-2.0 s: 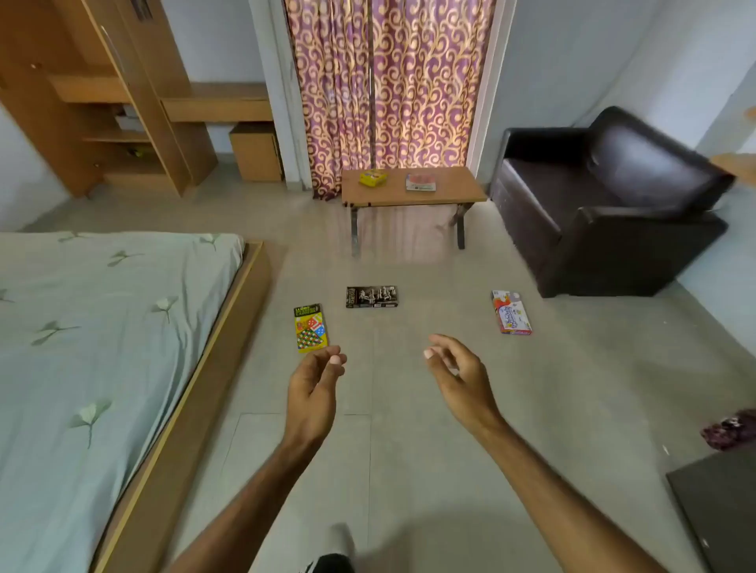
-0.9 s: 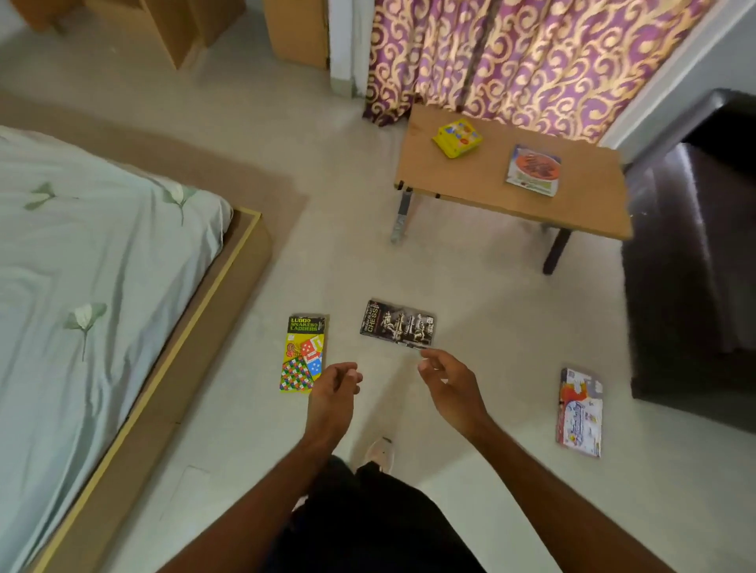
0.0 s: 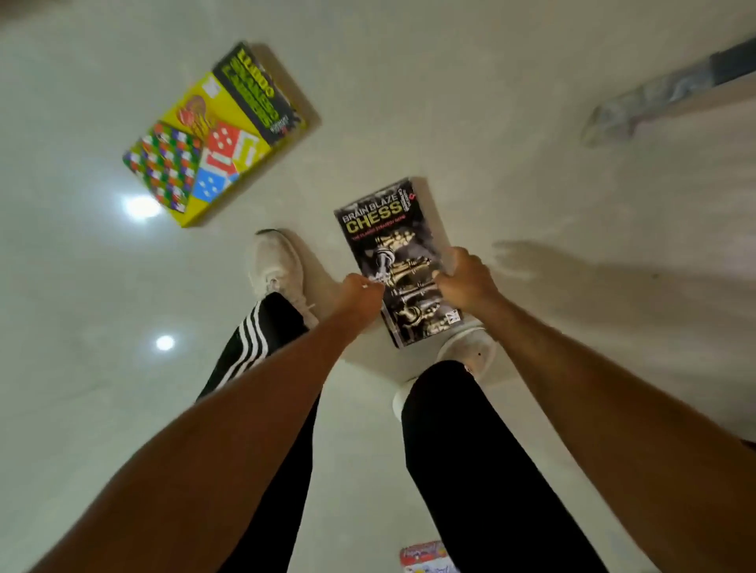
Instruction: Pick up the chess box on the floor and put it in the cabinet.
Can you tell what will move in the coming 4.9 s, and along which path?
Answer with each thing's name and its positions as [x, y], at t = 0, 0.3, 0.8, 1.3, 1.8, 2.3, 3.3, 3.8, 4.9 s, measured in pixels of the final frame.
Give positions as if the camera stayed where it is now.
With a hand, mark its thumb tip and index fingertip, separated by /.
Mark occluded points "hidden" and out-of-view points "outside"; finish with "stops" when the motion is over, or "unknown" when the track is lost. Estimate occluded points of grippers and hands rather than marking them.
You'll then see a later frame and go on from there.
black chess box: [398, 262] [395, 252] [466, 75] hidden hidden hidden hidden hidden hidden
left hand: [381, 283]/[374, 286] [389, 271]/[368, 264] unknown
right hand: [431, 272]/[446, 257] [425, 267]/[432, 238] unknown

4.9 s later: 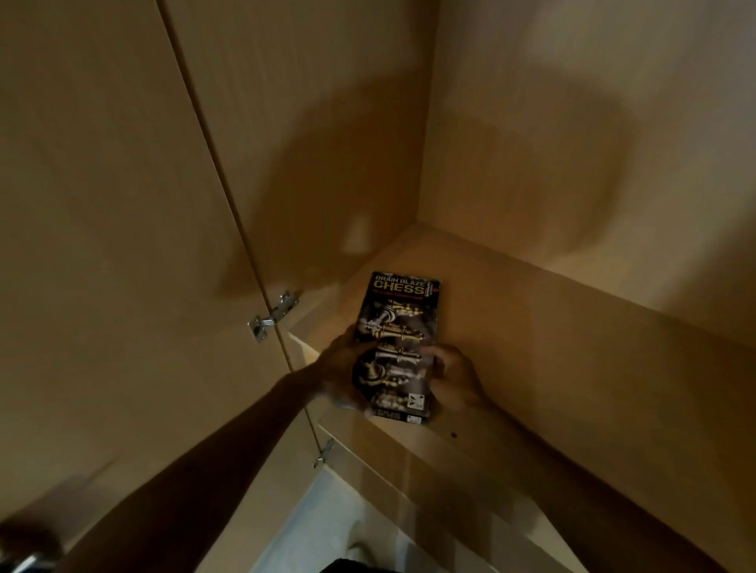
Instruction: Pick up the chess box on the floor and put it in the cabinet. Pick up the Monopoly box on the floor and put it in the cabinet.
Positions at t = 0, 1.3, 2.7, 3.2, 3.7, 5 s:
black chess box: [397, 344] [389, 287] hidden hidden hidden hidden
left hand: [375, 416]/[385, 340] [317, 420]/[319, 408] unknown
right hand: [425, 374]/[417, 357] [376, 392]/[362, 383] unknown

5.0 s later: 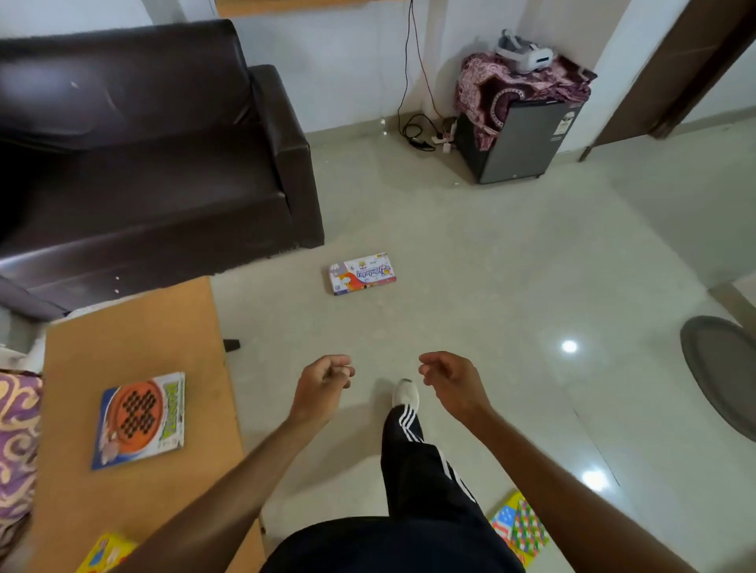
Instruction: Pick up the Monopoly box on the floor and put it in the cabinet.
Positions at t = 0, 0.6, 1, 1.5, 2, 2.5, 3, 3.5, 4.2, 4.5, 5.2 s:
white Tambola game box: [361, 273] [361, 273] [361, 273] [364, 273] [370, 251] [385, 189] [423, 265] [444, 500] outside hidden hidden
left hand: [343, 375]/[351, 364] [348, 196]/[351, 193] [343, 196]/[348, 203] [353, 260]/[355, 259] [359, 234]/[366, 232] [369, 150]/[384, 149] [415, 212]/[441, 213] [469, 441]/[509, 474] outside unknown
right hand: [427, 370]/[419, 362] [391, 207]/[385, 205] [371, 221]/[371, 222] [355, 268]/[362, 269] [361, 248]/[370, 246] [376, 179]/[388, 178] [401, 263]/[418, 260] [409, 517]/[434, 531] outside unknown

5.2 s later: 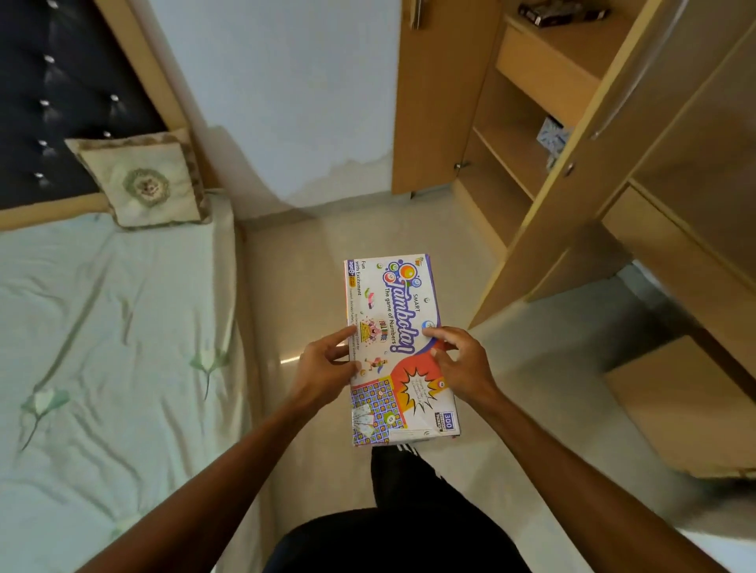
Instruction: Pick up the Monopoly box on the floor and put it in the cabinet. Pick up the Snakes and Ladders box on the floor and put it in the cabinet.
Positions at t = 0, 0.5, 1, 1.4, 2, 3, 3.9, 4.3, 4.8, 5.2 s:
white Tambola game box: [399, 348] [402, 166] [454, 77] [522, 38] outside outside hidden hidden hidden hidden
left hand: [361, 364]/[354, 330] [375, 170]/[370, 156] [431, 74]/[436, 66] [496, 37]/[505, 28] [546, 1]/outside outside [387, 95]/[383, 94] [331, 184]/[322, 184] [314, 376]/[301, 383] outside
right hand: [431, 346]/[427, 331] [424, 163]/[421, 158] [475, 83]/[472, 73] [540, 44]/[539, 36] outside [556, 2]/outside [406, 85]/[401, 87] [332, 157]/[326, 160] [266, 339]/[262, 352] outside

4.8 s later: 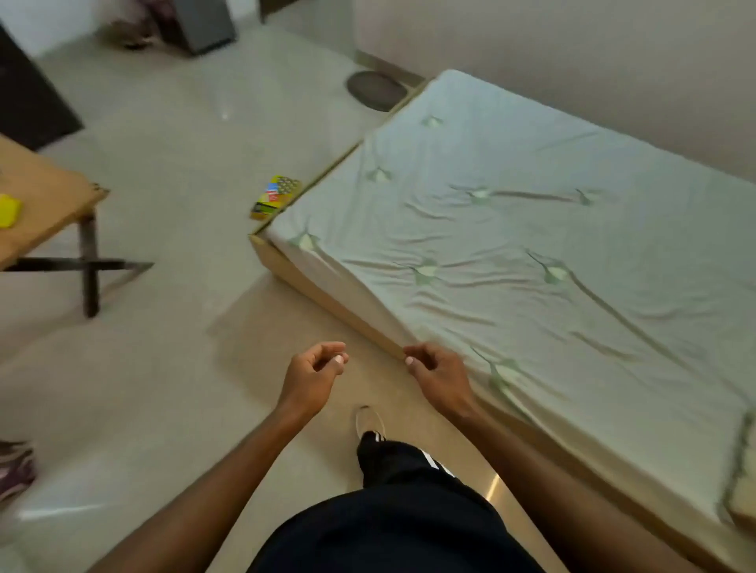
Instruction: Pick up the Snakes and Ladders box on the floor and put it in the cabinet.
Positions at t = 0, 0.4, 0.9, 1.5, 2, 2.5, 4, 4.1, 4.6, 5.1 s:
yellow Ludo and Snakes and Ladders box: [275, 197] [275, 197] [275, 197] [275, 197] [275, 197] [275, 197] [236, 130] [224, 110] [177, 130] [178, 217]
left hand: [341, 360]/[347, 348] [186, 257]/[187, 248] [82, 139]/[82, 129] [150, 19]/[155, 17] [240, 38]/[244, 41] [282, 159]/[287, 166] [215, 63]/[237, 71] [199, 37]/[220, 46] [150, 50]/[165, 55] [154, 129]/[171, 139]
right hand: [410, 359]/[403, 349] [246, 227]/[242, 225] [135, 124]/[131, 121] [193, 37]/[193, 36] [254, 66]/[256, 62] [258, 172]/[262, 172] [200, 82]/[206, 96] [178, 55]/[185, 70] [113, 72]/[117, 71] [102, 155]/[108, 165]

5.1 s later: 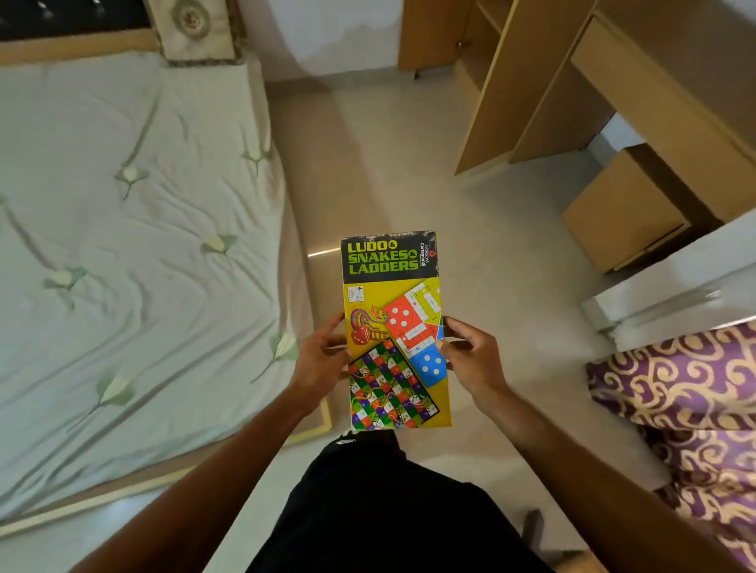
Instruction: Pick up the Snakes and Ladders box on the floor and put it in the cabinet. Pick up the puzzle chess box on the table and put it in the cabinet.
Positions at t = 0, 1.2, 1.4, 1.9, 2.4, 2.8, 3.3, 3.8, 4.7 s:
yellow Ludo and Snakes and Ladders box: [396, 331] [409, 8] outside outside outside outside outside outside outside
left hand: [362, 350]/[353, 311] outside outside outside outside outside outside outside outside
right hand: [440, 340]/[438, 323] [433, 1]/outside outside outside outside outside outside outside outside

